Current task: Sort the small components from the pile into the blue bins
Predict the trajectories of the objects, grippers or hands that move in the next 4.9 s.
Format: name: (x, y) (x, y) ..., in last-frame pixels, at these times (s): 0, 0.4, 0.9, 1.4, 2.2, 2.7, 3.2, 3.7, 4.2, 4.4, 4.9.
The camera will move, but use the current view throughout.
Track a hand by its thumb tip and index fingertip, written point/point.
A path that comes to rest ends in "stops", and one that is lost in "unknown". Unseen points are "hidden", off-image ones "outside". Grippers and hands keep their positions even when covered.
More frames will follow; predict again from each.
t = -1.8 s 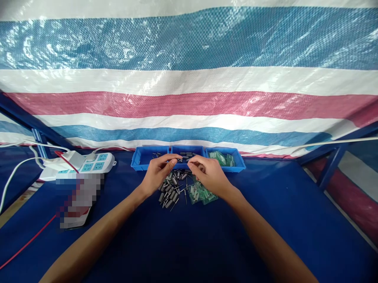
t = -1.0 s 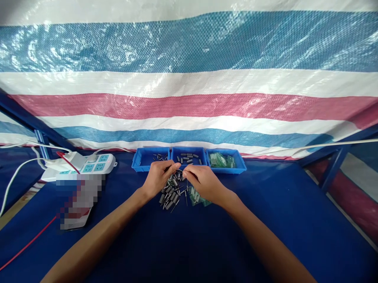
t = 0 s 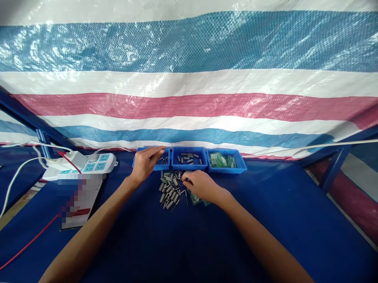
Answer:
grey metal cylinder: hidden (175, 183) (181, 166) (187, 164) (183, 168) (183, 168) (183, 166) (187, 161) (194, 165) (193, 167) (189, 168)
left hand: (163, 152)/(167, 149) (163, 152)/(165, 148) (167, 155)/(171, 152) (179, 166)/(180, 159) (181, 168)/(177, 177) (179, 164)/(176, 175) (181, 166)/(178, 174) (171, 156)/(170, 170) (169, 154)/(167, 169) stops
right hand: (184, 181)/(185, 185) (178, 185)/(173, 179) (184, 166)/(176, 164) (188, 161)/(187, 168) (186, 166)/(189, 179) (186, 167)/(189, 178) (184, 168)/(183, 170) (190, 160)/(188, 158) (188, 165)/(184, 161) (187, 168)/(183, 163) (182, 170)/(181, 176)

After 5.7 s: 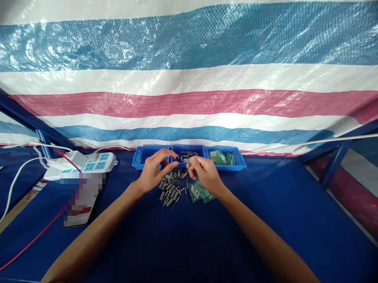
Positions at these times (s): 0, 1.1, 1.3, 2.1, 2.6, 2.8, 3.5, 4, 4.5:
grey metal cylinder: (187, 160) (183, 166) (183, 167) (179, 170) (182, 168) (181, 161) (180, 165) (182, 164) (183, 166)
left hand: (177, 164)/(177, 159) (182, 171)/(182, 165) (182, 171)/(183, 165) (176, 163)/(177, 159) (181, 169)/(181, 166) (178, 163)/(181, 159) (176, 162)/(179, 159) (181, 167)/(183, 158) (182, 168)/(184, 164)
right hand: (189, 158)/(189, 171) (188, 161)/(189, 175) (186, 163)/(190, 177) (181, 170)/(187, 178) (185, 164)/(192, 178) (184, 168)/(189, 181) (182, 173)/(184, 175) (185, 166)/(191, 176) (185, 168)/(190, 180)

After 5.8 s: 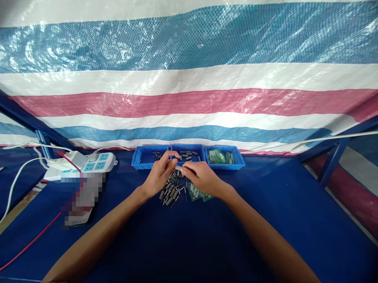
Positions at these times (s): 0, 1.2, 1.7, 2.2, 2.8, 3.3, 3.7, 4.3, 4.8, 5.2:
grey metal cylinder: (179, 167) (181, 165) (178, 159) (180, 164) (181, 163) (181, 164) (182, 165) (180, 159) (180, 162) (181, 162)
left hand: (178, 161)/(180, 158) (182, 169)/(183, 165) (174, 160)/(180, 157) (177, 163)/(180, 161) (181, 167)/(180, 160) (180, 168)/(183, 162) (179, 168)/(185, 163) (176, 163)/(184, 157) (177, 162)/(179, 156) (181, 166)/(181, 160)
right hand: (182, 169)/(186, 176) (185, 165)/(192, 176) (187, 162)/(191, 174) (181, 171)/(183, 173) (185, 163)/(187, 173) (189, 159)/(191, 169) (190, 159)/(191, 169) (189, 160)/(189, 169) (182, 167)/(184, 170) (185, 163)/(188, 170)

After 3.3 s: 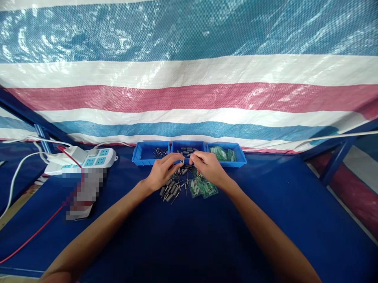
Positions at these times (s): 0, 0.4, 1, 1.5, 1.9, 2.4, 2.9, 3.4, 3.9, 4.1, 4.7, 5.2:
right hand: (191, 156)/(192, 166) (191, 156)/(192, 166) (190, 157)/(191, 166) (184, 164)/(185, 167) (187, 160)/(189, 167) (188, 159)/(189, 167) (187, 160)/(187, 164) (185, 163)/(188, 170) (188, 159)/(189, 169) (189, 158)/(190, 167) (189, 158)/(189, 167) (183, 166)/(187, 172)

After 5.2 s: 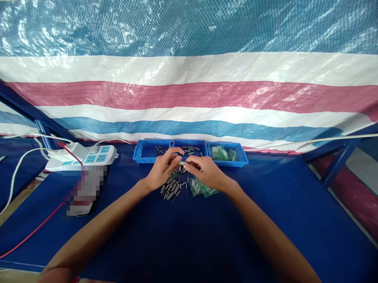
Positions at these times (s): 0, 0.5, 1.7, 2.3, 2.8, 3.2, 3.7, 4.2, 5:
grey metal cylinder: (182, 163) (198, 147) hidden hidden hidden hidden hidden hidden hidden
green circuit board: (196, 187) (196, 187) (196, 187) (196, 187) (196, 186) (194, 175) (190, 161) (187, 159) (187, 154)
left hand: (180, 158)/(182, 153) (178, 155)/(181, 153) (179, 156)/(181, 155) (179, 156)/(181, 155) (178, 156)/(181, 155) (180, 156)/(182, 152) (185, 162)/(182, 166) (182, 158)/(178, 166) (186, 164)/(185, 162)
right hand: (185, 165)/(188, 171) (201, 145)/(203, 157) (197, 183)/(197, 178) (197, 181)/(197, 178) (198, 177)/(198, 180) (198, 168)/(199, 171) (193, 156)/(194, 151) (190, 159)/(193, 162) (190, 158)/(195, 162)

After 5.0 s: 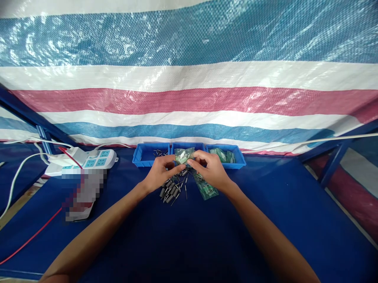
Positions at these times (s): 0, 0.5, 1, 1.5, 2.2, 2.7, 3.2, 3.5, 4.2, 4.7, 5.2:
green circuit board: (184, 156) (184, 156) (185, 156) (185, 158) (184, 157) (184, 157) (185, 161) (184, 162) stops
left hand: (184, 166)/(184, 165) (184, 166)/(183, 167) (184, 167)/(182, 166) (184, 166)/(185, 165) (184, 166)/(182, 168) (183, 166)/(179, 169) (181, 161)/(179, 157) (180, 162)/(178, 157) (181, 165)/(180, 164) (184, 166)/(185, 168) (183, 166)/(181, 169)

